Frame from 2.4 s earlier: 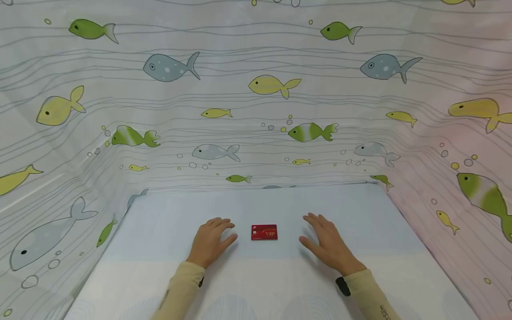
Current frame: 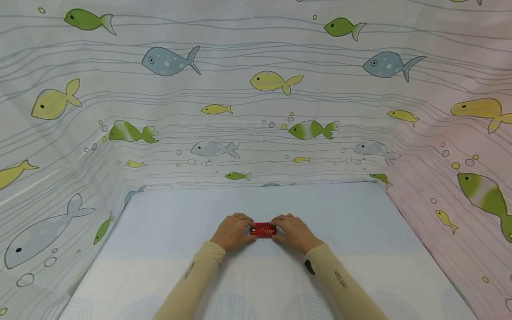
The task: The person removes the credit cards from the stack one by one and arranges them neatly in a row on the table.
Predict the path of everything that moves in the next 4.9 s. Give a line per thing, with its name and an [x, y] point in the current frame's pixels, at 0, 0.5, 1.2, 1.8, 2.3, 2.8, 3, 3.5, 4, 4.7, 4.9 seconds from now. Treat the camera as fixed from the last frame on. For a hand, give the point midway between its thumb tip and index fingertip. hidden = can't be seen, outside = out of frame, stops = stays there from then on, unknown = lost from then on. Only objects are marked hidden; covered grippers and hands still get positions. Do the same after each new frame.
red VIP card: [263, 229] [262, 228] [256, 237] [255, 241] [248, 247] [234, 253] [225, 255] [205, 253] [189, 249] [177, 260] [178, 265]
left hand: [250, 234] [250, 232] [243, 238] [241, 243] [235, 249] [220, 256] [212, 258] [191, 255] [175, 253] [164, 264] [165, 268]
right hand: [266, 232] [265, 231] [260, 241] [258, 244] [252, 249] [238, 256] [228, 258] [209, 255] [192, 253] [180, 263] [180, 267]

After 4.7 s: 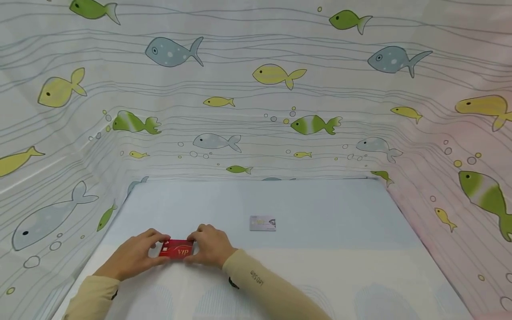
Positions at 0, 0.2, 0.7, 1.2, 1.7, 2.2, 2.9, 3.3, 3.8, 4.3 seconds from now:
left hand: [164, 253] [166, 257] [166, 260] [166, 261] [166, 257] [174, 249] [192, 241] [206, 237] [223, 233] [237, 228]
right hand: [180, 253] [180, 257] [180, 259] [181, 259] [181, 258] [190, 251] [211, 238] [227, 229] [243, 225] [257, 223]

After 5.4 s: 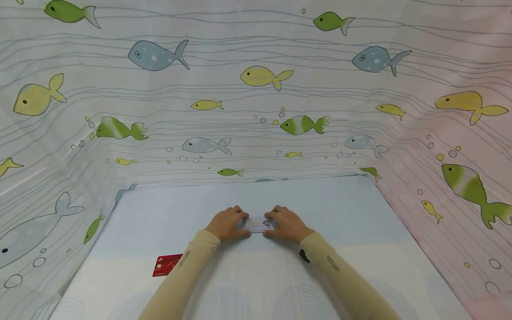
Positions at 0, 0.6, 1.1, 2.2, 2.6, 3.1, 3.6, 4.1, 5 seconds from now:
pale lavender card: [257, 224] [256, 224] [256, 223] [256, 223] [253, 228] [242, 230] [229, 239] [216, 243] [205, 255]
left hand: [244, 226] [245, 226] [245, 227] [244, 226] [239, 230] [229, 233] [214, 242] [202, 247] [193, 256]
right hand: [259, 226] [258, 227] [259, 227] [258, 227] [254, 230] [245, 233] [232, 241] [219, 247] [209, 257]

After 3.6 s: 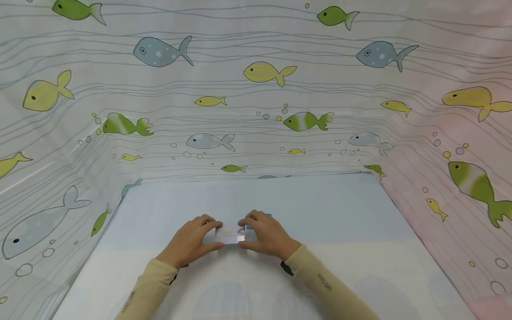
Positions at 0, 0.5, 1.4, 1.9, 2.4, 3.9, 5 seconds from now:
pale lavender card: [230, 234] [219, 238] [208, 249] [207, 253] stops
left hand: [217, 237] [205, 241] [196, 251] [195, 255] [193, 257] [193, 257] [199, 251]
right hand: [234, 237] [222, 242] [211, 252] [211, 255] [209, 257] [211, 258] [217, 250]

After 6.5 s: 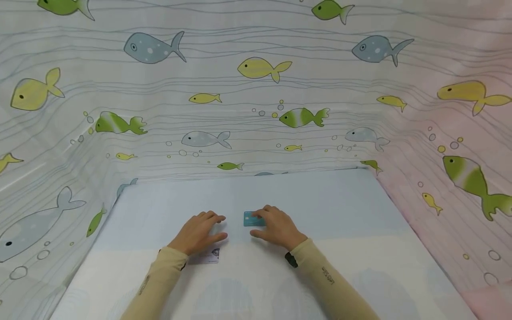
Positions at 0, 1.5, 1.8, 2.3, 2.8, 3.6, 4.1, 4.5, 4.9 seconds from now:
left hand: [220, 230] [243, 220] stops
right hand: [247, 226] [262, 219] [260, 218] stops

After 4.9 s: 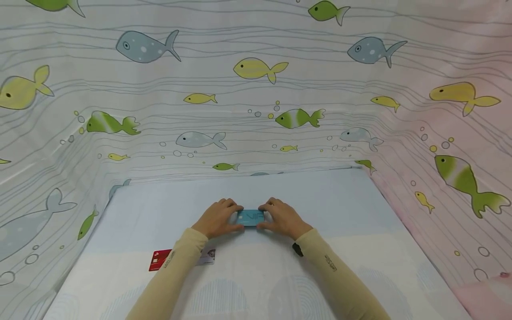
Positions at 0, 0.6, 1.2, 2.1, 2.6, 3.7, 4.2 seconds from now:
teal VIP card: [250, 217] [247, 219] [246, 222] [241, 237] [237, 245] [233, 252] [234, 253]
left hand: [238, 219] [234, 222] [232, 225] [228, 241] [224, 248] [221, 256] [221, 257]
right hand: [253, 220] [250, 222] [250, 225] [246, 239] [242, 247] [238, 254] [239, 255]

